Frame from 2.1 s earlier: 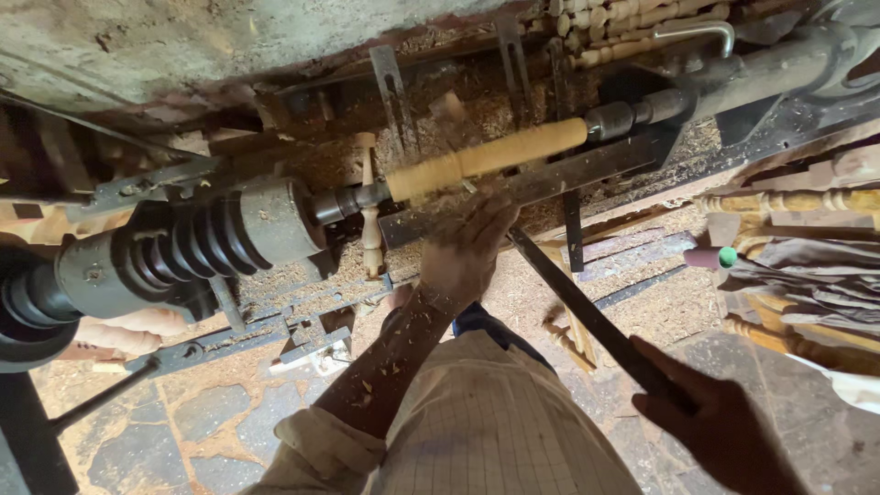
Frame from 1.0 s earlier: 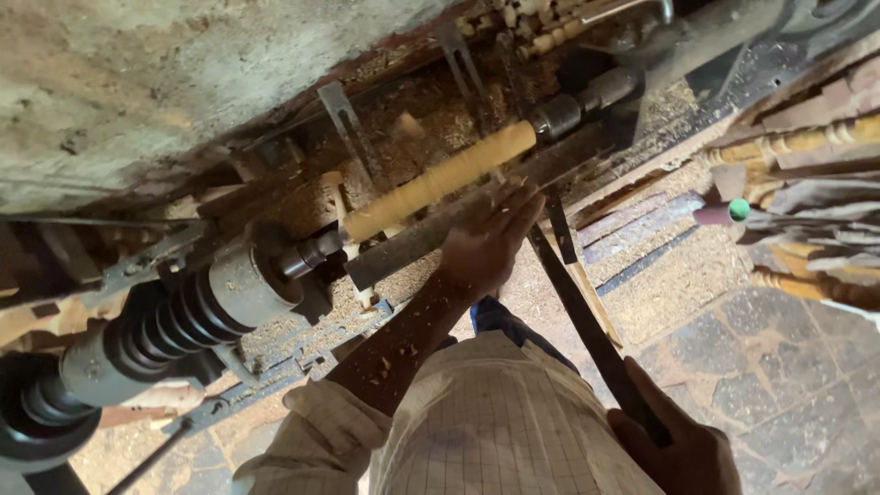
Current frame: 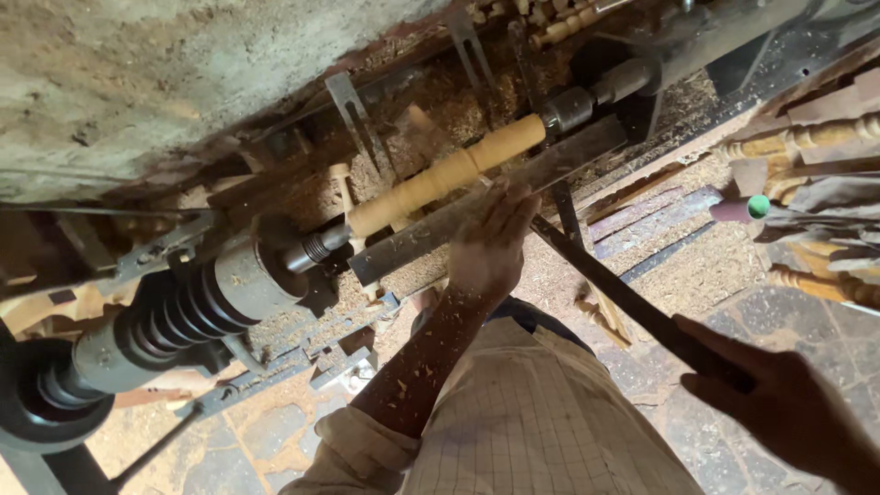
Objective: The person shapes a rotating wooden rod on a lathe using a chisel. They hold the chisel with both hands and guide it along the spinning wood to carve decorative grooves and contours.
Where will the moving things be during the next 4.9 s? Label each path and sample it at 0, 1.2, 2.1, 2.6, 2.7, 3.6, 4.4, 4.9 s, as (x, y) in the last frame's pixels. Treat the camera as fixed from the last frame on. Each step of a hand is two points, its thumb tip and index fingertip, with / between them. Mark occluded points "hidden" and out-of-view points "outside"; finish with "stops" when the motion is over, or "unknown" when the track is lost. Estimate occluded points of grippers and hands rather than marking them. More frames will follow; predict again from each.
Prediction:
long dark metal chisel: (612, 286) (598, 304) (602, 312) (634, 263) (616, 256) (621, 303) (558, 294) (553, 323)
left hand: (520, 211)/(535, 200) (546, 199)/(554, 188) (530, 207)/(547, 186) (521, 210)/(519, 189) (510, 221)/(505, 196) (568, 195)/(574, 166) (581, 175)/(579, 157) (517, 220)/(527, 205)
right hand: (685, 385)/(685, 328) (632, 405)/(648, 353) (619, 381)/(634, 324) (703, 331)/(694, 280) (696, 324)/(681, 270) (655, 405)/(680, 352) (535, 387)/(582, 353) (558, 429)/(601, 379)

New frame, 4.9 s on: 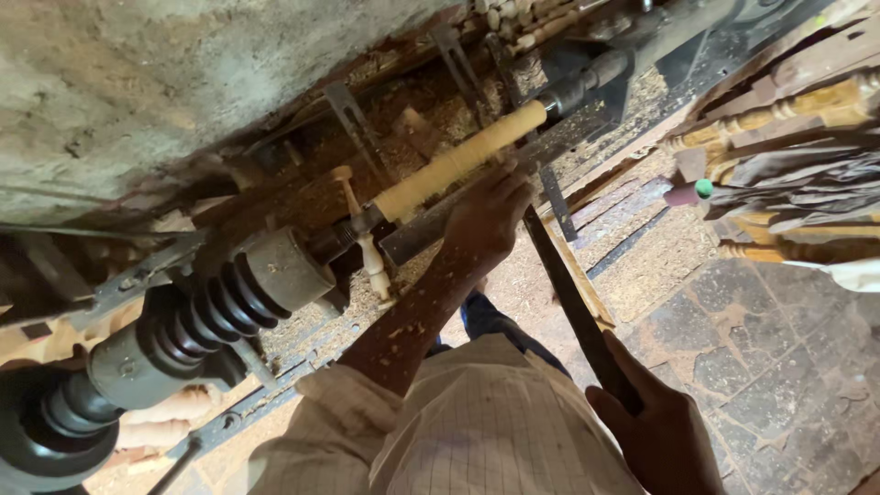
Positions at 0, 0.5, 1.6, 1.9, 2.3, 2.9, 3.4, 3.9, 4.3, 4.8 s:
long dark metal chisel: (567, 292) (553, 296) (653, 204) (637, 251) (587, 289) (544, 314) (544, 301) (568, 269) (625, 254) (601, 276)
left hand: (522, 201)/(529, 188) (456, 228)/(459, 213) (532, 176)/(536, 158) (537, 184)/(557, 159) (516, 210)/(520, 186) (458, 230)/(466, 215) (425, 240)/(437, 224) (444, 224)/(449, 211) (512, 191)/(522, 166) (537, 187)/(553, 170)
right hand: (586, 390)/(616, 338) (618, 372)/(615, 317) (728, 252)/(712, 207) (687, 331)/(693, 277) (619, 375)/(640, 325) (590, 395)/(595, 340) (610, 364)/(599, 314) (639, 321)/(624, 269) (691, 324)/(690, 276) (636, 369)/(656, 318)

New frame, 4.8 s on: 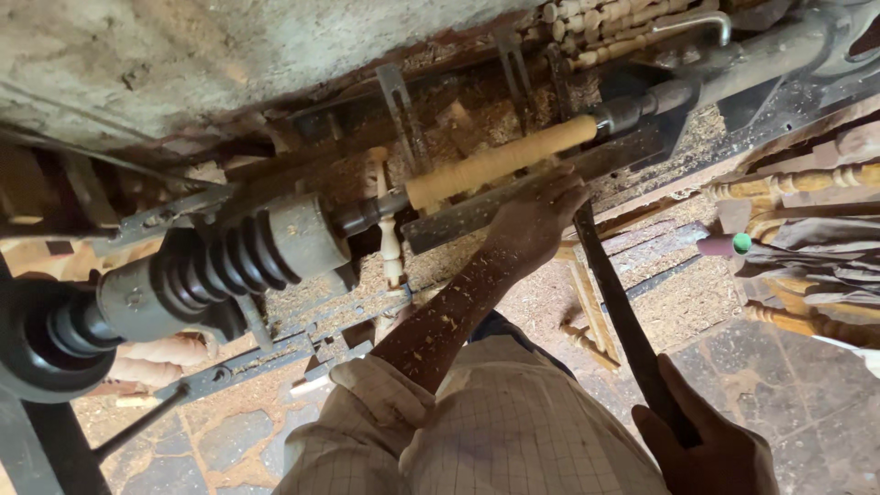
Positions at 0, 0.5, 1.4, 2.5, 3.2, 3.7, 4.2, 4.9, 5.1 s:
long dark metal chisel: (619, 308) (582, 325) (578, 252) (647, 217) (676, 261) (594, 300) (630, 293) (624, 304) (599, 313)
left hand: (570, 205)/(590, 191) (505, 224)/(512, 217) (462, 215)/(460, 204) (526, 196)/(524, 171) (579, 171)/(596, 164) (553, 202)/(569, 191) (548, 208)/(554, 188) (583, 194)/(599, 179) (567, 204)/(579, 192)
right hand: (637, 411)/(668, 363) (628, 421)/(641, 365) (654, 299)/(638, 259) (724, 254)/(703, 219) (740, 346)/(741, 297) (605, 398)/(637, 351) (681, 370)/(679, 326) (646, 407)/(668, 360) (603, 416)/(638, 367)

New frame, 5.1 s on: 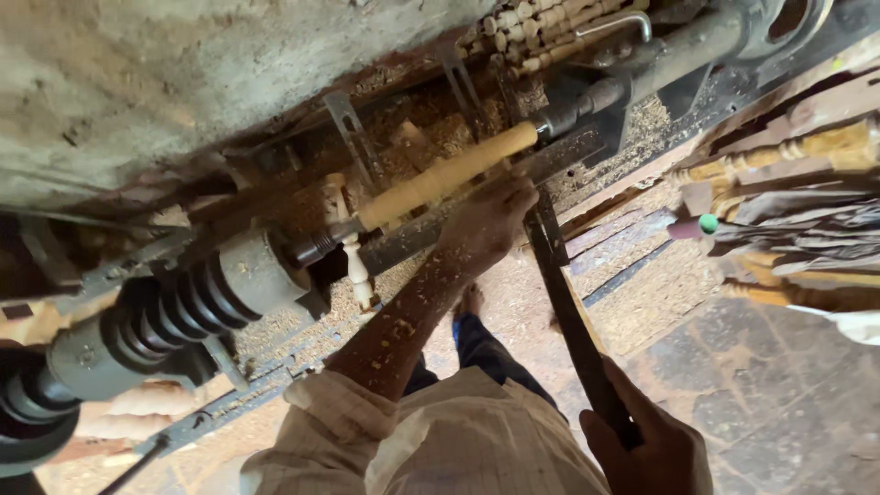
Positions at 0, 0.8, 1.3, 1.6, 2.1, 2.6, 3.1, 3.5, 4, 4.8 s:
long dark metal chisel: (568, 311) (568, 285) (654, 248) (584, 293) (485, 364) (459, 373) (455, 374) (451, 367) (450, 366) (447, 381)
left hand: (524, 208)/(534, 194) (455, 226)/(453, 211) (549, 178)/(555, 168) (523, 217)/(552, 190) (422, 270)/(444, 248) (418, 270)/(432, 245) (422, 260)/(435, 242) (417, 268)/(428, 245) (415, 268)/(426, 249) (413, 271)/(425, 254)
right hand: (583, 414)/(612, 360) (654, 343)/(641, 308) (724, 322)/(717, 271) (645, 413)/(650, 369) (537, 490)/(548, 422) outside/(509, 437) outside/(498, 431) outside/(493, 437) outside/(488, 439) outside/(495, 457)

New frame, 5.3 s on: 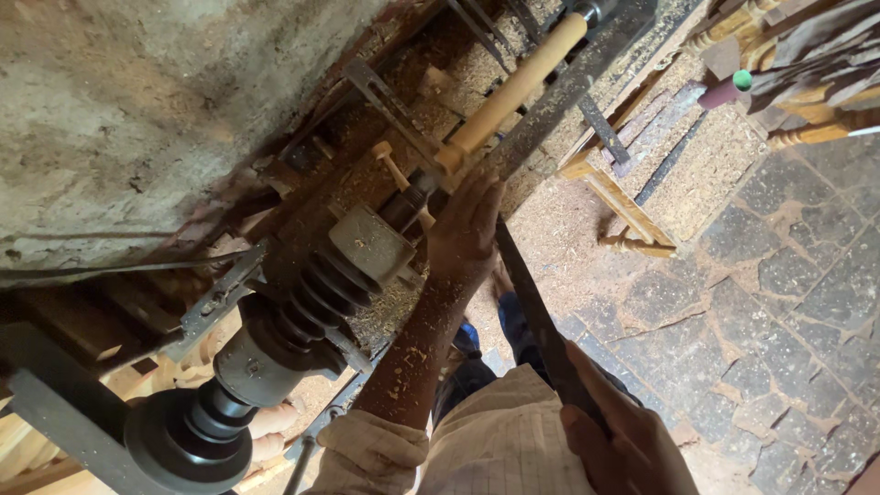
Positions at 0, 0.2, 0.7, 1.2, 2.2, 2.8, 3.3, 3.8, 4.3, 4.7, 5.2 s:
long dark metal chisel: (536, 311) (532, 306) (530, 312) (586, 294) (601, 247) (592, 251) (599, 251) (611, 238) (567, 226) (554, 207) (641, 179)
left hand: (487, 201)/(499, 180) (486, 203)/(496, 179) (478, 206)/(493, 178) (519, 188)/(523, 174) (502, 177)/(515, 150) (488, 190)/(511, 156) (496, 185)/(521, 153) (500, 174)/(517, 150) (463, 172)/(471, 150) (466, 175)/(464, 160) (545, 156)/(547, 133)
right hand: (567, 409)/(578, 344) (566, 416)/(576, 351) (557, 409)/(566, 343) (627, 390)/(627, 317) (682, 330)/(660, 273) (664, 332)/(648, 274) (678, 333)/(657, 275) (693, 314)/(671, 263) (673, 289)/(635, 236) (662, 274)/(618, 220) (764, 232)/(790, 221)

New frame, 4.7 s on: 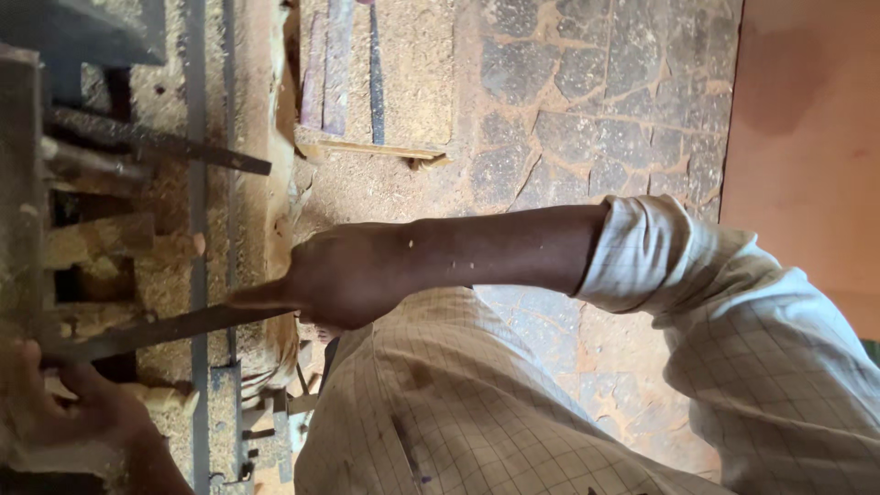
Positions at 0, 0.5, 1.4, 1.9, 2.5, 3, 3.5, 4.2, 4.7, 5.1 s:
long dark metal chisel: (172, 329) (205, 256) (429, 195) (423, 212) outside (400, 215) (390, 225) (273, 247) (252, 252) (248, 236)
left hand: (57, 366)/(36, 357) (122, 280)/(93, 263) (649, 279)/(612, 223) (571, 258)/(542, 201) (560, 248)/(527, 171) (578, 217)/(533, 146) (213, 381)/(170, 389) (167, 279)/(132, 263) (147, 284)/(95, 278) (146, 280)/(94, 276)
right hand: (317, 315)/(233, 301) (358, 220)/(359, 202) (466, 190)/(467, 187) (443, 212)/(445, 211) (465, 215)/(467, 216) (431, 207)/(433, 208) (468, 226)/(489, 222) (384, 237)/(345, 212) (373, 244)/(330, 207) (382, 211)/(336, 184)

